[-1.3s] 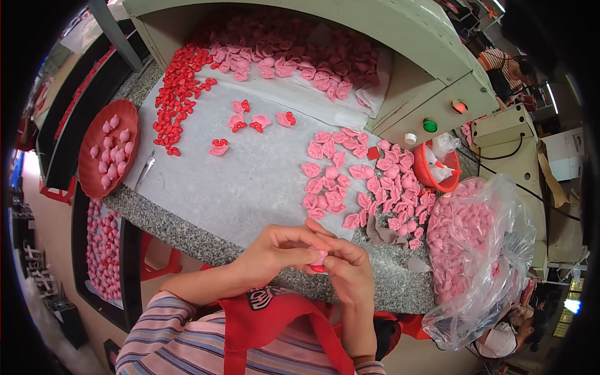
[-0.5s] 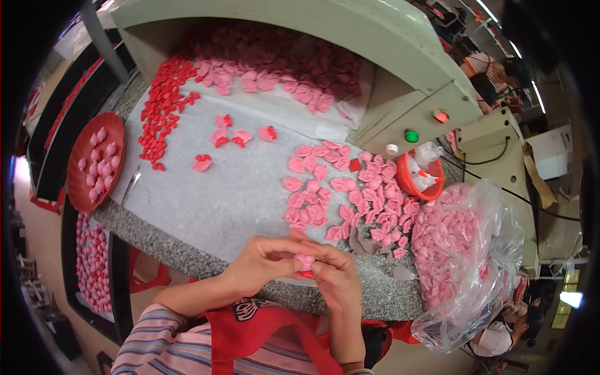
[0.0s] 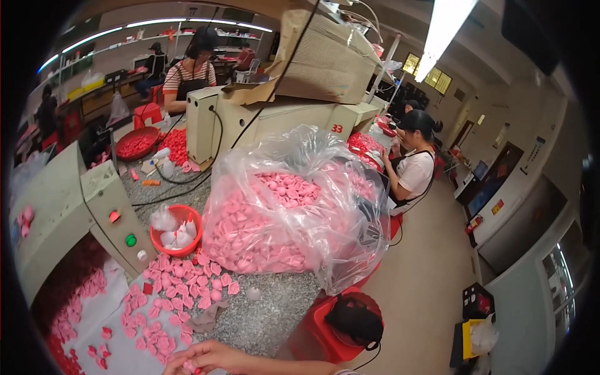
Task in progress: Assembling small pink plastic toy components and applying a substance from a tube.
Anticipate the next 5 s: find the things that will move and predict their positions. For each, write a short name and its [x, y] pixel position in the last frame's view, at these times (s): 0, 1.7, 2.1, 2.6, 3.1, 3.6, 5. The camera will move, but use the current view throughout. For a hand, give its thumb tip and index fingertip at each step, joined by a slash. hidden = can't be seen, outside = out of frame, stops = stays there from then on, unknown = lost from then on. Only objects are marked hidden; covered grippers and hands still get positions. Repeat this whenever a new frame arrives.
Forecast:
round pink toy with red feet: [191, 367] outside hidden outside outside outside hidden
left hand: [186, 365]/[188, 355] outside unknown
right hand: [190, 361]/[178, 359] outside outside outside outside outside unknown

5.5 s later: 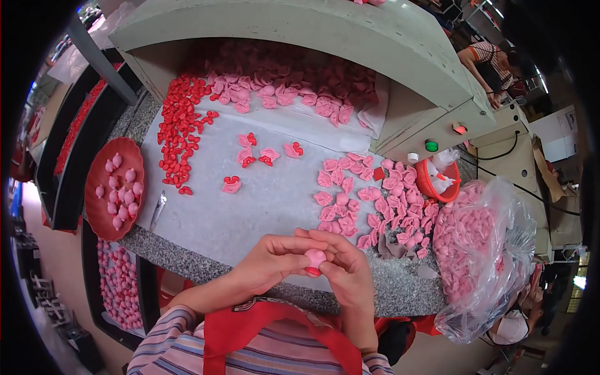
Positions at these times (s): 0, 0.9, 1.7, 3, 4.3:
round pink toy with red feet: [314, 261] [321, 253] [323, 258] [265, 296] [124, 210]
grey wiping cloth: [392, 247] [392, 247] [347, 264] [385, 238] [385, 238]
left hand: [310, 258]/[324, 247] [308, 246]/[326, 237] [308, 257]/[329, 253] [258, 306]/[268, 285] [130, 220]/[123, 205]
right hand: [319, 266]/[312, 231] [345, 255]/[344, 229] [357, 284]/[364, 278] [264, 306]/[274, 294] [231, 281]/[232, 271]

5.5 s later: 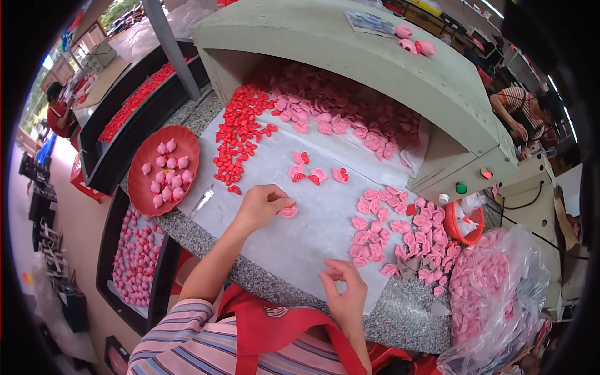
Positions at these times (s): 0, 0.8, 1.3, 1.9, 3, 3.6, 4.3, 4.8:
pink toy half with red feet: [288, 210] [373, 256] [351, 255] [334, 250] [331, 260] stops
translucent glue squeeze bottle: [439, 309] [458, 300] [414, 286] [365, 268] [375, 295] [350, 310] stops
left hand: [288, 206]/[285, 203] [430, 253]/[429, 243] [360, 246]/[375, 230] [318, 235]/[333, 230] [306, 244]/[328, 238] stops
right hand: [323, 274]/[331, 261] [461, 297]/[472, 300] [415, 290]/[423, 276] [342, 266]/[358, 248] [356, 298]/[375, 278] [333, 306]/[348, 292] [328, 294]/[343, 283] [331, 295]/[345, 283]

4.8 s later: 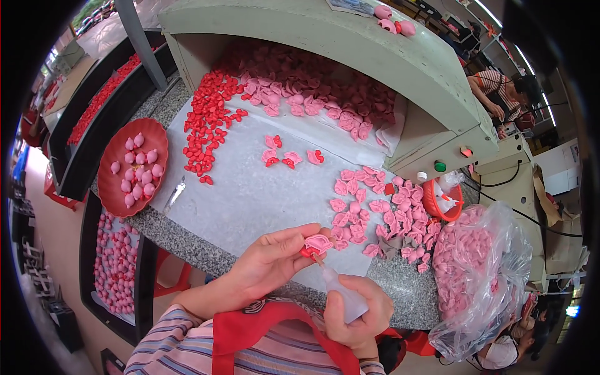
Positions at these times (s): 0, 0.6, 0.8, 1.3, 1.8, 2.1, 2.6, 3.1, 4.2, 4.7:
pink toy half with red feet: [316, 246] [321, 249] [323, 249] [329, 249] [333, 249] [336, 248] [338, 246] [334, 242] [333, 245] [328, 245]
translucent glue squeeze bottle: [345, 297] [349, 302] [350, 300] [358, 299] [367, 297] [374, 295] [382, 291] [384, 289] [384, 294] [378, 297]
left hand: [298, 235]/[320, 226] [304, 238]/[325, 229] [306, 238]/[326, 229] [312, 240]/[332, 230] [317, 243]/[335, 230] [320, 242]/[338, 229] [320, 236]/[339, 226] [316, 232]/[335, 223] [316, 237]/[333, 224] [307, 237]/[327, 226]
right hand: [331, 290]/[348, 276] [335, 293]/[351, 280] [337, 292]/[352, 279] [343, 291]/[360, 278] [353, 289]/[371, 277] [359, 287]/[378, 274] [367, 284]/[387, 271] [371, 281]/[388, 268] [371, 286]/[388, 273] [365, 290]/[383, 277]

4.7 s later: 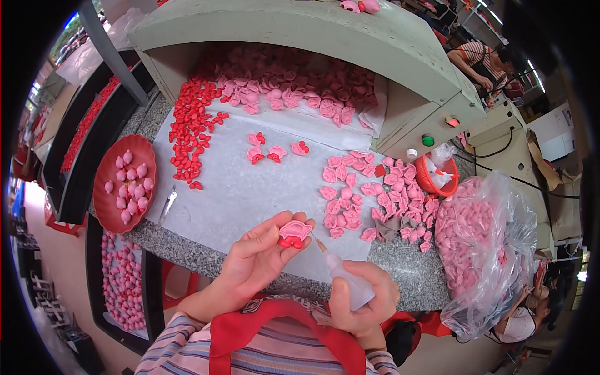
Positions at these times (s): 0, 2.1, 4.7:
translucent glue squeeze bottle: [351, 284] [338, 289] [330, 295]
right hand: [337, 277]/[353, 261] [317, 278]/[329, 264] [304, 286]/[314, 271]

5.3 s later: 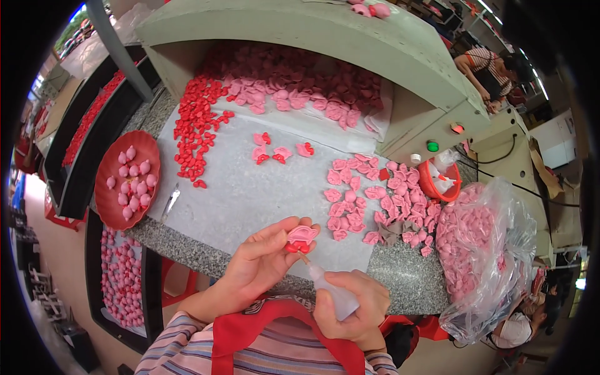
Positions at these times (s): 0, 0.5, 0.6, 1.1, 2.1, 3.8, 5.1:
pink toy half with red feet: [301, 238] [342, 226] [265, 260] [264, 292] [347, 274] [309, 305] [332, 337]
translucent glue squeeze bottle: [336, 296] [425, 247] [425, 249] [426, 258] stops
pink dome-shaped toy shell: hidden hidden hidden hidden [381, 284] [326, 322] [338, 347]
left hand: [281, 232]/[298, 219] [320, 213]/[338, 202] [249, 249]/[280, 235] [227, 272]/[270, 265] [331, 264]/[347, 253] [280, 307]/[313, 271] [306, 352]/[341, 334]
right hand: [324, 285]/[337, 270] [452, 260]/[459, 256] [412, 312]/[419, 311] [340, 345]/[365, 313] [386, 289]/[390, 279] [318, 330]/[347, 323] [325, 343]/[351, 349]

